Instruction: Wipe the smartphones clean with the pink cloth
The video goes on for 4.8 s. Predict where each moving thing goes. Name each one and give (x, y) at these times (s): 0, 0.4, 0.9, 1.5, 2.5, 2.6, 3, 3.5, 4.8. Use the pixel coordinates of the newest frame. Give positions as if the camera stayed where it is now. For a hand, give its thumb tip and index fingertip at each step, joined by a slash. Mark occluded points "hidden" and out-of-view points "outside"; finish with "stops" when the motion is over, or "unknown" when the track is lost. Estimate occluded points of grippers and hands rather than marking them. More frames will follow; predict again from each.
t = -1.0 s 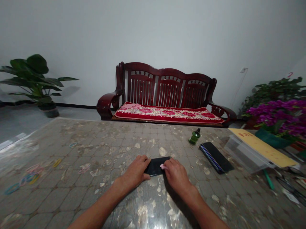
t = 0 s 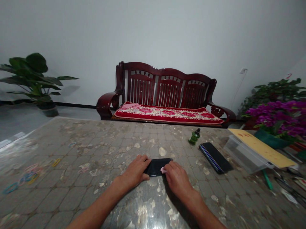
small pink cloth: (163, 170) (168, 162) (166, 165) (155, 166) (166, 166) (166, 168) (166, 170) (160, 165) (163, 162)
right hand: (169, 170)/(165, 172) (173, 162)/(169, 164) (169, 166)/(166, 168) (160, 167)/(157, 168) (168, 165)/(167, 168) (168, 167)/(166, 169) (170, 169)/(167, 171) (165, 165)/(162, 167) (166, 162)/(164, 164)

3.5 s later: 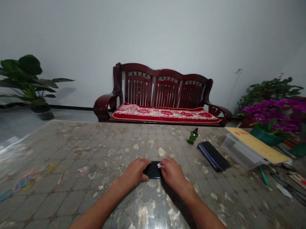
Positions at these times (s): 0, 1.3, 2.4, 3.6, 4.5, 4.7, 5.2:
small pink cloth: (160, 165) (163, 162) (170, 165) (163, 162) (157, 166) (167, 162) (168, 161)
right hand: (164, 166)/(162, 167) (165, 162)/(163, 164) (174, 166)/(171, 168) (166, 162)/(164, 165) (162, 165)/(159, 167) (168, 161)/(166, 165) (170, 162)/(168, 165)

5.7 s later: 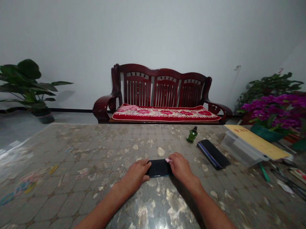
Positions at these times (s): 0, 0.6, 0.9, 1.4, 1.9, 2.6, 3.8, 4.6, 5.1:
smartphone with iridescent blue back: (157, 168) (158, 166) (160, 164) (160, 158) (159, 156) (153, 159) (159, 168) (160, 169) (160, 171)
small pink cloth: (168, 160) (164, 167) (172, 157) (154, 162) (174, 147) (166, 151) (158, 155) (158, 156) (154, 157)
left hand: (146, 179)/(151, 166) (147, 177)/(152, 164) (149, 171)/(152, 163) (152, 165)/(151, 165) (149, 163)/(150, 163) (147, 167)/(147, 156) (158, 187)/(160, 169) (161, 189)/(160, 171) (162, 190)/(160, 171)
right hand: (170, 161)/(168, 164) (168, 166)/(166, 168) (173, 158)/(171, 161) (159, 164)/(155, 163) (173, 146)/(172, 149) (164, 149)/(163, 153) (162, 154)/(158, 156) (160, 156)/(158, 158) (157, 155)/(154, 158)

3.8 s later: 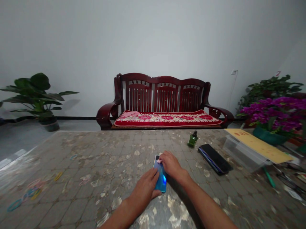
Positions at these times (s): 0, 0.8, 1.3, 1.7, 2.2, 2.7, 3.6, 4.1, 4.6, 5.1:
small pink cloth: (159, 161) (159, 161) (155, 163) (154, 165) (159, 165) (161, 166) (160, 166) (159, 161) (162, 159) (163, 162)
left hand: (159, 194)/(161, 175) (163, 196)/(161, 177) (163, 196)/(162, 177) (162, 195)/(162, 177) (162, 194)/(162, 177) (162, 195)/(162, 177) (161, 196)/(162, 177) (160, 197)/(161, 178) (169, 197)/(161, 179) (166, 192)/(163, 174)

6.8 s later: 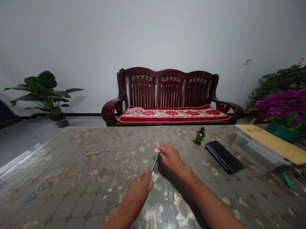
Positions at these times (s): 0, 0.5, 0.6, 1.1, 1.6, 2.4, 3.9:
smartphone with iridescent blue back: (154, 165) (154, 161) (154, 161) (150, 169) (151, 168) (152, 167) (149, 154)
small pink cloth: (157, 151) (161, 144) (161, 144) (153, 149) (156, 152) (167, 152) (150, 166)
left hand: (147, 179)/(151, 167) (145, 177)/(149, 169) (146, 176)/(149, 169) (148, 169)/(148, 168) (150, 168)/(151, 168) (152, 168)/(151, 166) (143, 149)/(149, 145)
right hand: (159, 153)/(155, 155) (160, 144)/(160, 147) (160, 143)/(160, 147) (155, 149)/(152, 151) (160, 153)/(155, 154) (165, 152)/(163, 154) (158, 167)/(150, 165)

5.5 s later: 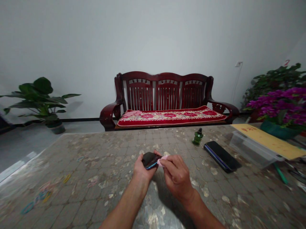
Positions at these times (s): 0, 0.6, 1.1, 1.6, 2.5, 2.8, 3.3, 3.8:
smartphone with iridescent blue back: (151, 160) hidden hidden hidden (164, 172) stops
small pink cloth: (162, 160) (157, 165) (161, 162) (174, 162) (172, 171) (173, 170) (175, 171) (168, 155)
right hand: (168, 166)/(159, 163) (164, 167)/(156, 166) (166, 167)/(158, 166) (172, 163)/(169, 163) (170, 173)/(169, 172) (172, 172)/(170, 173) (173, 172)/(171, 173) (169, 156)/(167, 155)

